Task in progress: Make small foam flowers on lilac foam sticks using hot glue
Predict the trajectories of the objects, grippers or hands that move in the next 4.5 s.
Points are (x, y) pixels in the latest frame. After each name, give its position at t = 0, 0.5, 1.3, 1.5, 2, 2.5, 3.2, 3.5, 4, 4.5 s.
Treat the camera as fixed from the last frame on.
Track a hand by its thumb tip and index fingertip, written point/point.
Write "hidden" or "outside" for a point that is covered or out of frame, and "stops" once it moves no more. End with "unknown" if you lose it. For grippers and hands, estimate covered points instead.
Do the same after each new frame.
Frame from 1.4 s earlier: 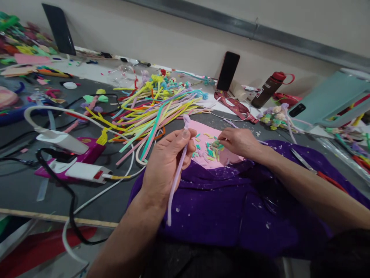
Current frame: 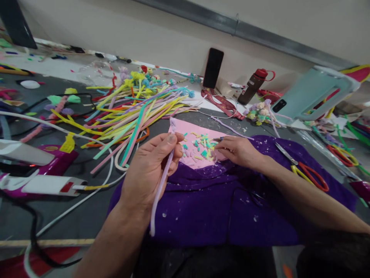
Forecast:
lilac foam stick with flower head: (163, 177) (163, 179) (162, 180) (167, 182) (179, 200) (194, 202) (200, 195) (201, 193) (198, 195) (193, 198)
small lilac foam petal: hidden hidden (194, 145) (197, 144) (209, 158) (209, 158) (215, 158) (216, 158) (214, 160) hidden
left hand: (178, 139)/(183, 139) (180, 141)/(184, 141) (181, 141)/(185, 142) (187, 143)/(191, 144) (207, 157)/(206, 166) (212, 160)/(204, 168) (215, 162)/(206, 170) (215, 161)/(207, 167) (216, 163)/(209, 169) (211, 159)/(204, 166)
right hand: (221, 151)/(214, 150) (203, 156)/(200, 155) (201, 146)/(197, 146) (204, 150)/(200, 147) (211, 161)/(212, 161) (214, 162)/(212, 164) (219, 164)/(216, 164) (220, 162)/(218, 163) (219, 165)/(215, 167) (274, 160)/(270, 161)

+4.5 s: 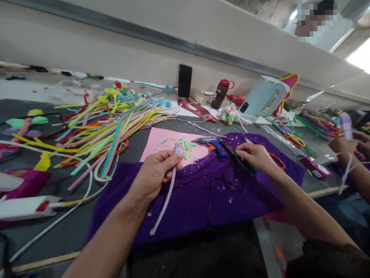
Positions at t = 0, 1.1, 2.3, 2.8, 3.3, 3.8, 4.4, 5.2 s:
lilac foam stick with flower head: (170, 191) (162, 195) (167, 195) (162, 206) (189, 170) (187, 169) (167, 203) (172, 199)
blue hot glue gun: (214, 144) (216, 142) (217, 141) (218, 138) (221, 137) (225, 138) (227, 147) (223, 149)
left hand: (182, 157)/(178, 164) (174, 153)/(172, 163) (178, 158)/(175, 162) (178, 161)/(177, 161) (182, 174)/(192, 166) (186, 170)/(190, 168) (182, 161)/(177, 171) (186, 161)/(183, 174)
right hand: (238, 151)/(237, 152) (223, 147)/(222, 148) (218, 159)/(218, 152) (219, 157)/(218, 150) (224, 150)/(219, 145) (223, 154)/(220, 149) (227, 164)/(219, 166) (222, 166)/(225, 176)

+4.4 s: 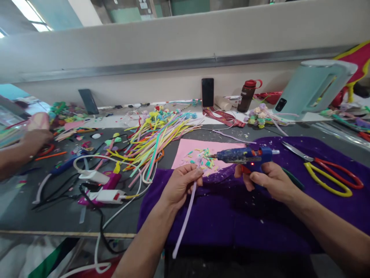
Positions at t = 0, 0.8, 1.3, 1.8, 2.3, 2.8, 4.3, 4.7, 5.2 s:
lilac foam stick with flower head: (190, 207) (193, 204) (202, 205) (204, 205) (204, 205) (203, 204) (196, 210) (194, 217) (194, 215)
blue hot glue gun: (249, 157) (244, 159) (248, 158) (243, 161) (240, 163) (240, 163) (242, 150) (236, 149) (236, 149)
left hand: (203, 170)/(199, 179) (206, 169)/(204, 182) (207, 169)/(203, 175) (206, 169)/(203, 176) (206, 169)/(203, 176) (206, 169)/(203, 176) (204, 169)/(201, 176) (208, 173)/(206, 184) (211, 175)/(209, 187)
right hand: (250, 175)/(242, 177) (244, 177)/(249, 189) (247, 175)/(249, 188) (242, 177)/(251, 192) (240, 179)/(246, 187) (241, 178)/(242, 183) (246, 154)/(245, 149) (231, 175)/(226, 172) (216, 178)/(212, 179)

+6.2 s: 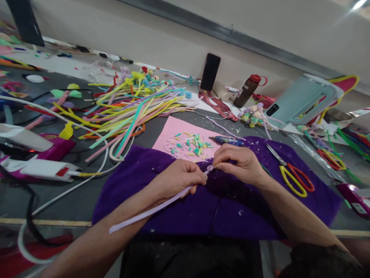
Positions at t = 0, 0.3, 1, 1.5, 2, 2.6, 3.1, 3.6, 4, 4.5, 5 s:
lilac foam stick with flower head: (163, 205) (162, 205) (163, 207) (163, 199) (169, 200) (171, 201) (178, 198) (179, 192) (178, 198) stops
left hand: (207, 180)/(204, 185) (207, 180)/(204, 185) (206, 181)/(205, 186) (205, 177)/(207, 185) (208, 177)/(208, 186) (211, 177)/(210, 185) (211, 173)/(208, 180) (206, 164)/(207, 172) (199, 158)/(202, 169) (205, 164)/(208, 176) (206, 163)/(209, 172)
right hand: (217, 167)/(216, 169) (216, 169)/(214, 171) (215, 171)/(210, 173) (222, 157)/(215, 153) (217, 176)/(208, 165) (216, 180)/(208, 171) (218, 164)/(209, 156) (214, 168)/(207, 159) (212, 168)/(204, 160) (213, 161)/(206, 155) (213, 163)/(208, 158)

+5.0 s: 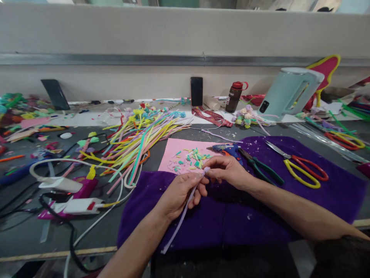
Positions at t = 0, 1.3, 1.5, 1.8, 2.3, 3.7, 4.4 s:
lilac foam stick with flower head: (185, 210) (183, 206) (180, 205) (178, 206) (174, 205) (160, 201) (183, 212)
left hand: (202, 175)/(208, 182) (201, 177)/(203, 184) (201, 179)/(202, 184) (203, 183)/(201, 187) (200, 179)/(197, 181) (169, 165)/(168, 171) (194, 173)/(192, 179)
right hand: (208, 174)/(204, 170) (212, 163)/(204, 167) (212, 165)/(204, 169) (212, 167)/(204, 171) (211, 170)/(204, 170) (188, 174)/(190, 173) (198, 175)/(197, 174)

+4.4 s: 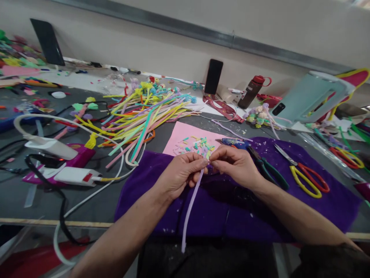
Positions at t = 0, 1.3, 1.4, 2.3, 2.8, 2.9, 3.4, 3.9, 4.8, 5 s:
lilac foam stick with flower head: (193, 199) (193, 197) (193, 197) (193, 197) (191, 197) (190, 198) (191, 207) (197, 197) (191, 197) (192, 194)
blue hot glue gun: (236, 144) (236, 144) (236, 144) (238, 145) (235, 143) (237, 143) (263, 134) (260, 154) (246, 162) (254, 159)
left hand: (209, 161)/(204, 167) (211, 166)/(205, 171) (211, 166)/(204, 170) (212, 166)/(203, 170) (209, 164)/(201, 169) (209, 163)/(201, 168) (200, 168)/(193, 171) (213, 168)/(204, 169) (209, 163)/(203, 169) (208, 161)/(204, 167)
right hand: (213, 164)/(211, 163) (213, 164)/(213, 165) (213, 163)/(214, 165) (250, 154)/(249, 155) (238, 149)/(243, 154) (242, 147)/(244, 152) (268, 153)/(256, 149) (258, 180)/(247, 176) (244, 180)/(243, 185) (251, 177)/(245, 186)

